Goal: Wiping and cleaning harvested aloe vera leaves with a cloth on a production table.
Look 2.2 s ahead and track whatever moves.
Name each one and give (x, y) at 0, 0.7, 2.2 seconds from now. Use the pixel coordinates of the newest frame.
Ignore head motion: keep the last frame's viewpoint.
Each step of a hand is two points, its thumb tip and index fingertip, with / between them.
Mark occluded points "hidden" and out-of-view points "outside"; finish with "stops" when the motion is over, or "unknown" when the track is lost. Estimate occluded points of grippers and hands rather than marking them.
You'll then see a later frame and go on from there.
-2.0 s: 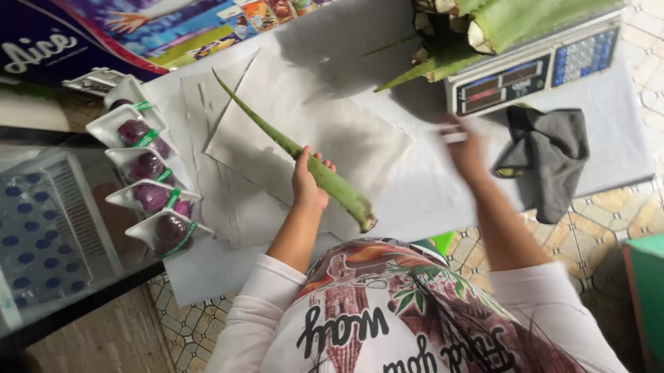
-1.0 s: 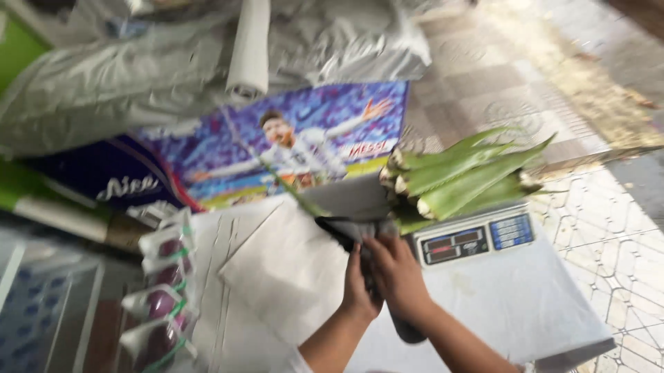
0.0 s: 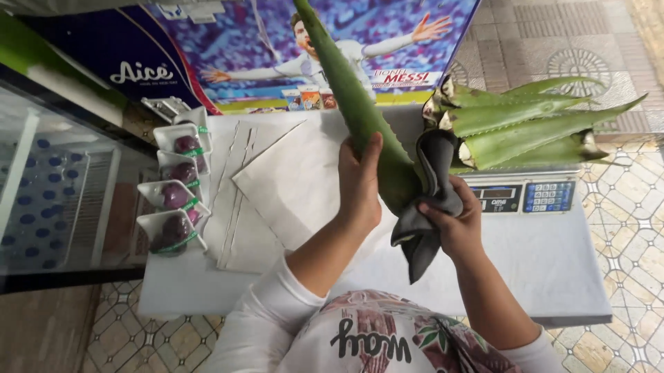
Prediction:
long aloe leaf with dark blemishes: (358, 109) (335, 120) (457, 138)
dark gray cloth: (431, 202) (424, 207) (546, 268)
left hand: (381, 131)/(367, 130) (387, 139)/(359, 136) (488, 165)/(488, 143)
right hand: (418, 207)/(437, 180) (429, 225)/(430, 198) (524, 257)/(560, 239)

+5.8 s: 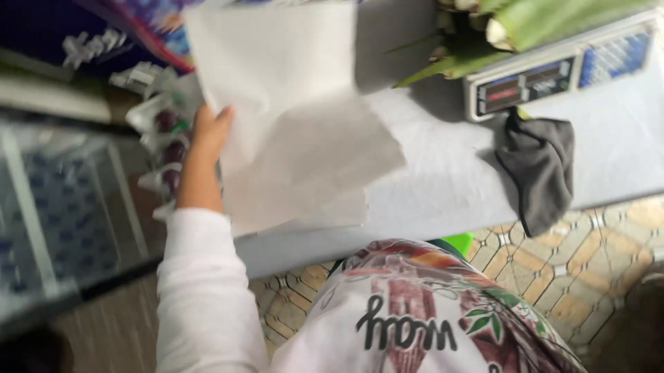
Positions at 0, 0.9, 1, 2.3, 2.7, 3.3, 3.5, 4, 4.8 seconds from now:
long aloe leaf with dark blemishes: hidden hidden outside (389, 90) (403, 37) (374, 46) (380, 49) (399, 42) (510, 3)
dark gray cloth: (539, 171) (539, 171) (539, 171) (553, 180) (552, 108) (598, 150) (582, 151) (592, 150) (613, 137)
sheet of off-white paper: (296, 114) (287, 144) (289, 142) (286, 155) stops
left hand: (235, 102)/(224, 98) (244, 134)/(221, 111) (248, 119)/(219, 96) (427, 101)/(402, 55) (459, 77)/(452, 30) (478, 89)/(469, 30) (483, 89)/(481, 23) (493, 89)/(491, 26) (570, 55)/outside

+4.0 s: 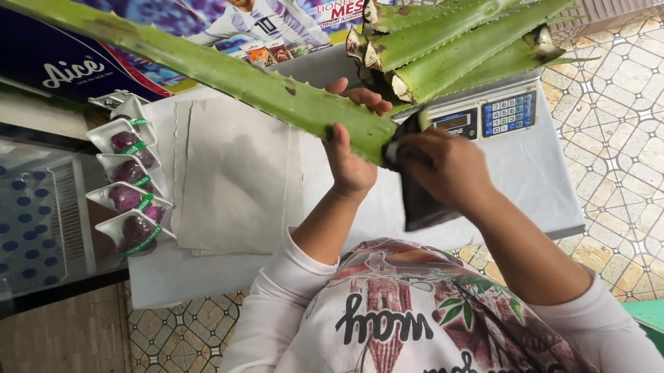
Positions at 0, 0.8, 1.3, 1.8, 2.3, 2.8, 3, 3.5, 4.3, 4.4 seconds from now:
long aloe leaf with dark blemishes: (265, 90) (337, 71) (324, 68) (330, 38) (283, 59) (282, 39) (305, 68) (301, 48) (300, 78) (303, 78)
dark gray cloth: (417, 181) (433, 173) (479, 174) (450, 140) (475, 164) (415, 174) (425, 142) (402, 179) (415, 216) (438, 217)
left hand: (336, 130)/(343, 84) (376, 110)/(387, 70) (354, 96)/(374, 60) (385, 69)/(366, 63) (286, 79)/(317, 54) (279, 66)/(325, 48) (291, 60)/(328, 44) (301, 61)/(346, 67) (275, 71)/(325, 73) (279, 80)/(326, 70)
right hand: (409, 163)/(402, 141) (427, 160)/(422, 147) (487, 133)/(476, 132) (443, 146)/(461, 104) (489, 134)/(510, 111) (408, 156)/(417, 137) (426, 122)/(433, 108) (401, 187)/(409, 168) (411, 229)/(413, 218) (448, 222)/(448, 200)

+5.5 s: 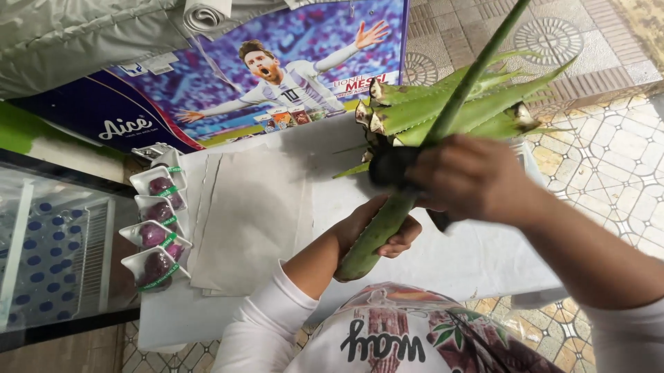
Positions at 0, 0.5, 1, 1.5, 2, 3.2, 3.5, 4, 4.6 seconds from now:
long aloe leaf with dark blemishes: (415, 176) (427, 165) (413, 175) (418, 175) (426, 179) (381, 192) (277, 212) (244, 220) (253, 225)
dark gray cloth: (399, 169) (586, 120) (446, 143) (462, 171) (479, 189) (535, 242) (482, 254) stops
left hand: (398, 196)/(439, 209) (409, 189)/(397, 200) (404, 197)/(391, 184) (397, 208)/(389, 194) (399, 213)/(387, 197) (368, 219)/(357, 203) (277, 229)/(278, 230) (239, 227)/(241, 229) (247, 225)/(247, 229)
right hand: (409, 200)/(414, 178) (507, 141)/(545, 98) (459, 143)/(447, 134) (458, 178)/(443, 171) (477, 161)/(497, 124) (514, 210)/(523, 200) (472, 235)/(477, 204) (468, 283)/(476, 254) (445, 291)/(458, 266)

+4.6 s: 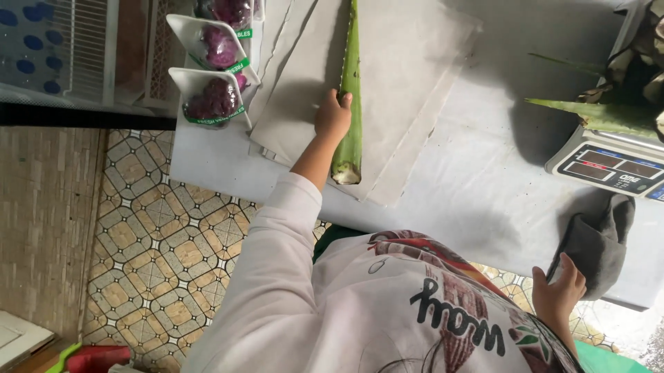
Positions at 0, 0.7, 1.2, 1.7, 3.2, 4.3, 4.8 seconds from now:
long aloe leaf with dark blemishes: (351, 93) (352, 94) (361, 106) stops
left hand: (347, 93)/(337, 93) (349, 102)/(342, 109) (346, 123)/(329, 105) (293, 220)/(279, 212) outside (653, 270)/(636, 244) (593, 176)/(600, 171)
right hand: (537, 272)/(564, 256) (556, 268)/(583, 253) outside outside outside (633, 250)/(633, 232) outside/(661, 263)

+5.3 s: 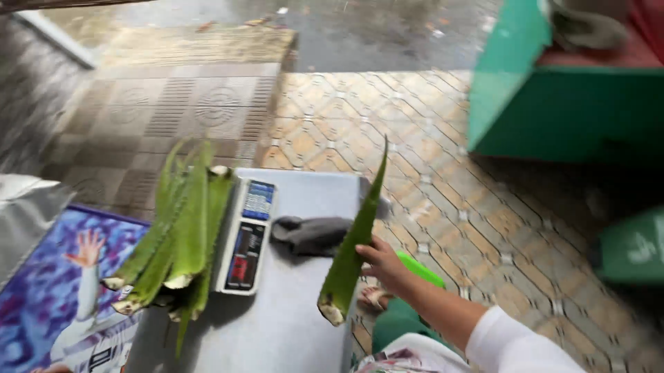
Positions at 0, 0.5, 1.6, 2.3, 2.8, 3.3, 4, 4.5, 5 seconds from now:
aloe leaf with curved tip: (358, 238) (504, 298) outside outside outside outside outside outside outside
right hand: (357, 248)/(353, 240) (486, 317)/(483, 305) outside outside outside outside outside outside outside

